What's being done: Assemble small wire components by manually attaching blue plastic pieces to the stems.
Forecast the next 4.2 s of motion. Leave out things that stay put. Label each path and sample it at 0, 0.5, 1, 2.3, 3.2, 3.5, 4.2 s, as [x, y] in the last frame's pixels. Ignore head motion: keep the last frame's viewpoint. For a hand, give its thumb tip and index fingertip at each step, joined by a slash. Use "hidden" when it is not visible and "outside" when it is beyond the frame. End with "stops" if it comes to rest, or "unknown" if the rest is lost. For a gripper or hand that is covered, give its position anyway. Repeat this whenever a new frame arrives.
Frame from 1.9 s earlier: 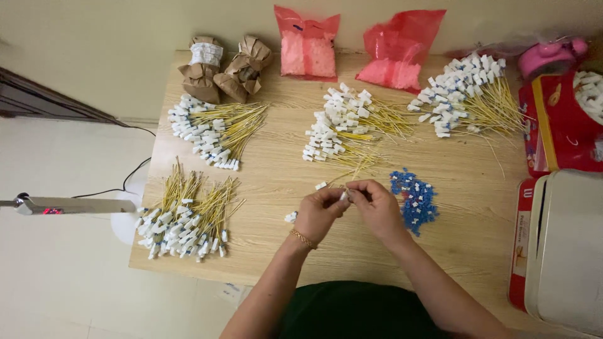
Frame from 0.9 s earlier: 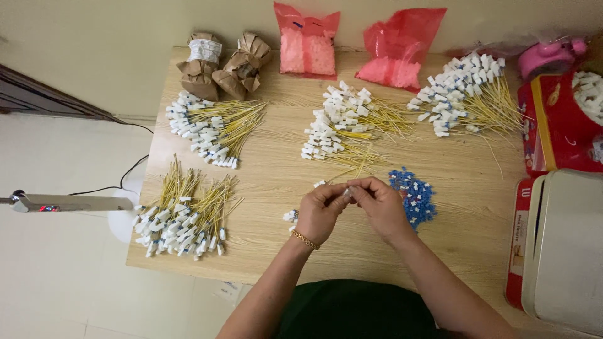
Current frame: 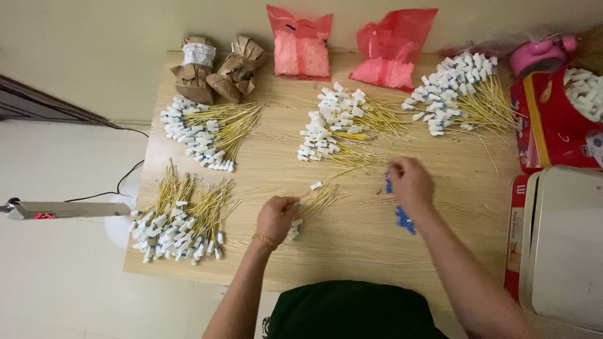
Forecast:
yellow wire with white connector: [333, 177] [333, 177] [319, 182] [360, 189] [296, 209] [306, 197] hidden
small blue plastic piece: hidden hidden [398, 190] [350, 202] hidden hidden hidden
left hand: [297, 210]/[298, 203] [309, 193]/[305, 187] [321, 189]/[317, 182] [352, 209]/[348, 197] [289, 218]/[287, 210] [297, 206]/[294, 196] [311, 165]/[312, 155]
right hand: [391, 169]/[391, 165] [401, 165]/[406, 173] [414, 185]/[412, 181] [358, 212]/[346, 200] [394, 183]/[400, 180] [393, 180]/[397, 179] [400, 176]/[397, 171]

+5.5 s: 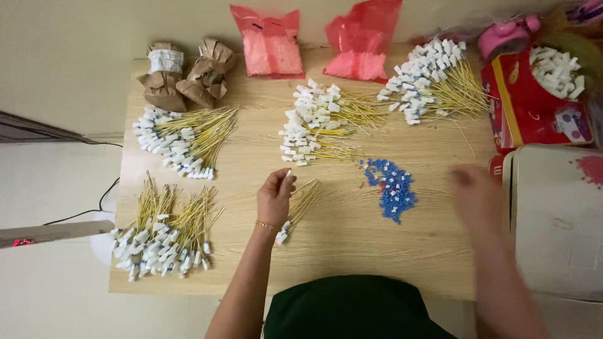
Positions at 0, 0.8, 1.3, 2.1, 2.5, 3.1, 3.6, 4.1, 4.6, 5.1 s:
yellow wire with white connector: [291, 169] [322, 182] [335, 179] [336, 183] [334, 186] [289, 202] hidden hidden hidden hidden
yellow wire with white connector: hidden hidden hidden hidden hidden hidden [320, 165] [318, 178] [326, 180] [327, 178]
left hand: [291, 179]/[292, 172] [313, 202]/[313, 197] [324, 200]/[325, 194] [330, 205]/[330, 197] [326, 204]/[327, 193] [280, 217]/[279, 210] [308, 174]/[307, 168] [315, 203]/[312, 194] [308, 203]/[311, 191] [323, 210]/[316, 193]
right hand: [455, 181]/[454, 172] [361, 164]/[368, 167] [344, 193]/[338, 189] [330, 200]/[329, 193] [331, 206]/[325, 193] [368, 168]/[375, 172] [369, 175]/[377, 176] [330, 192]/[329, 186] [320, 200]/[318, 192] [326, 204]/[323, 195]

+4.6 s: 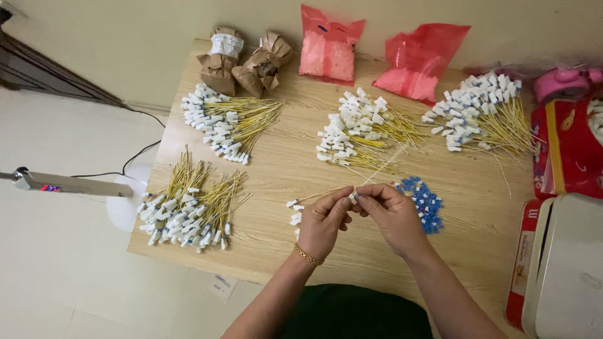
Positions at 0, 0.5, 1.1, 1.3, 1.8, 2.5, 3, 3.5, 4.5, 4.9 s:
yellow wire with white connector: [367, 181] [369, 179] [374, 183] [374, 182] [372, 185] [340, 195] hidden hidden hidden hidden
left hand: [346, 200]/[349, 189] [358, 209]/[353, 192] [367, 212]/[361, 194] [366, 210]/[360, 193] [362, 207]/[358, 195] [338, 201]/[337, 193] [309, 191]/[309, 183] [329, 169]/[332, 160] [346, 199]/[346, 189] [348, 198]/[354, 192]
right hand: [359, 199]/[358, 191] [365, 204]/[363, 195] [369, 200]/[367, 195] [369, 202]/[367, 194] [372, 204]/[366, 195] [363, 201]/[358, 193] [396, 189]/[400, 184] [423, 194]/[420, 190] [384, 205]/[388, 196] [366, 199]/[365, 194]

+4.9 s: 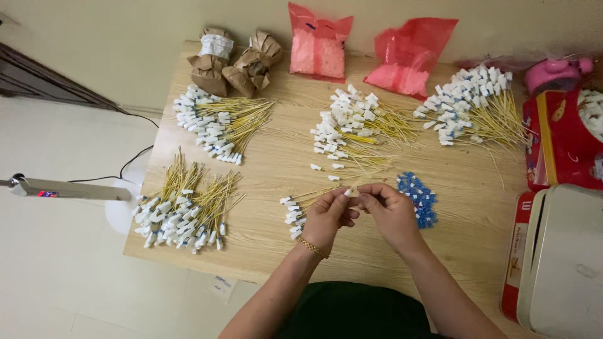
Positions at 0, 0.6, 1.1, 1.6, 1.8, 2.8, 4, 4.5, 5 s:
yellow wire with white connector: [360, 184] [362, 177] [363, 177] [357, 180] [330, 189] hidden hidden hidden hidden
yellow wire with white connector: [331, 170] [331, 170] [331, 170] [331, 170] [331, 170] [334, 170] [376, 185] [378, 185] [359, 184]
left hand: [343, 195]/[349, 189] [351, 201]/[356, 190] [351, 197]/[361, 186] [342, 196]/[353, 190] [312, 199]/[320, 191] [321, 172]/[323, 166] [368, 205]/[367, 196] [369, 204]/[370, 197] [342, 200]/[340, 193]
right hand: [360, 196]/[360, 191] [357, 191]/[354, 188] [359, 192]/[357, 185] [347, 203]/[342, 186] [367, 202]/[365, 188] [398, 202]/[400, 194] [374, 199]/[374, 194] [375, 199]/[369, 190] [378, 192]/[375, 183]

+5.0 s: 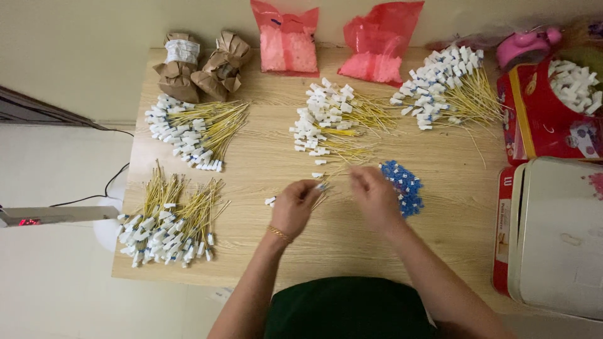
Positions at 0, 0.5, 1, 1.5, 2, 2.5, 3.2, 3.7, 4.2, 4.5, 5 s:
yellow wire with white connector: [335, 161] [335, 161] [331, 159] [332, 169] [336, 166] [351, 160] [348, 162] [335, 175] [309, 191] hidden hidden
left hand: [321, 194]/[318, 187] [292, 195]/[294, 185] [317, 175]/[319, 163] [319, 179]/[319, 173] [325, 182]/[324, 171] [343, 187]/[344, 174] [343, 186]/[342, 176] [328, 192]/[328, 185] [292, 216]/[295, 210] [310, 181]/[311, 172] [319, 176]/[317, 170]
right hand: [354, 182]/[350, 173] [383, 177]/[386, 172] [385, 176]/[390, 172] [372, 174]/[375, 173] [342, 183]/[342, 175] [345, 179]/[344, 172] [346, 180]/[341, 172] [332, 198]/[322, 183] [392, 179]/[390, 175] [386, 187]/[388, 181] [390, 183]/[394, 181]

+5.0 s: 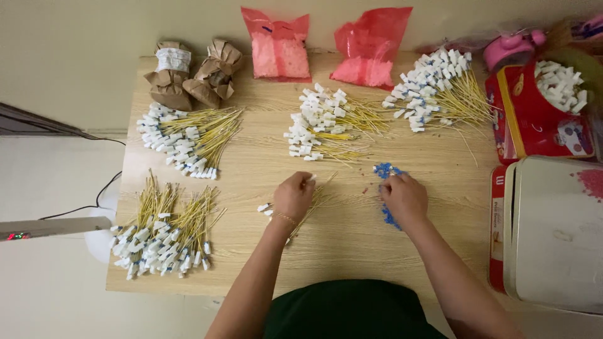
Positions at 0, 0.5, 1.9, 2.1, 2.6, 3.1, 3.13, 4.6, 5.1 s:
yellow wire with white connector: [323, 179] [325, 184] [341, 185] [343, 185] [297, 197] hidden hidden hidden hidden
left hand: [313, 183]/[311, 178] [314, 203]/[312, 195] [330, 206]/[334, 197] [328, 204]/[332, 197] [275, 209]/[278, 204] [308, 182]/[308, 170] [308, 178]/[309, 167] [322, 203]/[317, 193] [322, 202]/[321, 191]
right hand: [384, 188]/[388, 186] [379, 185]/[382, 187] [336, 199]/[331, 190] [335, 206]/[327, 193] [380, 194]/[379, 188] [366, 200]/[369, 196] [366, 200]/[370, 197] [336, 190]/[332, 186] [341, 192]/[337, 188]

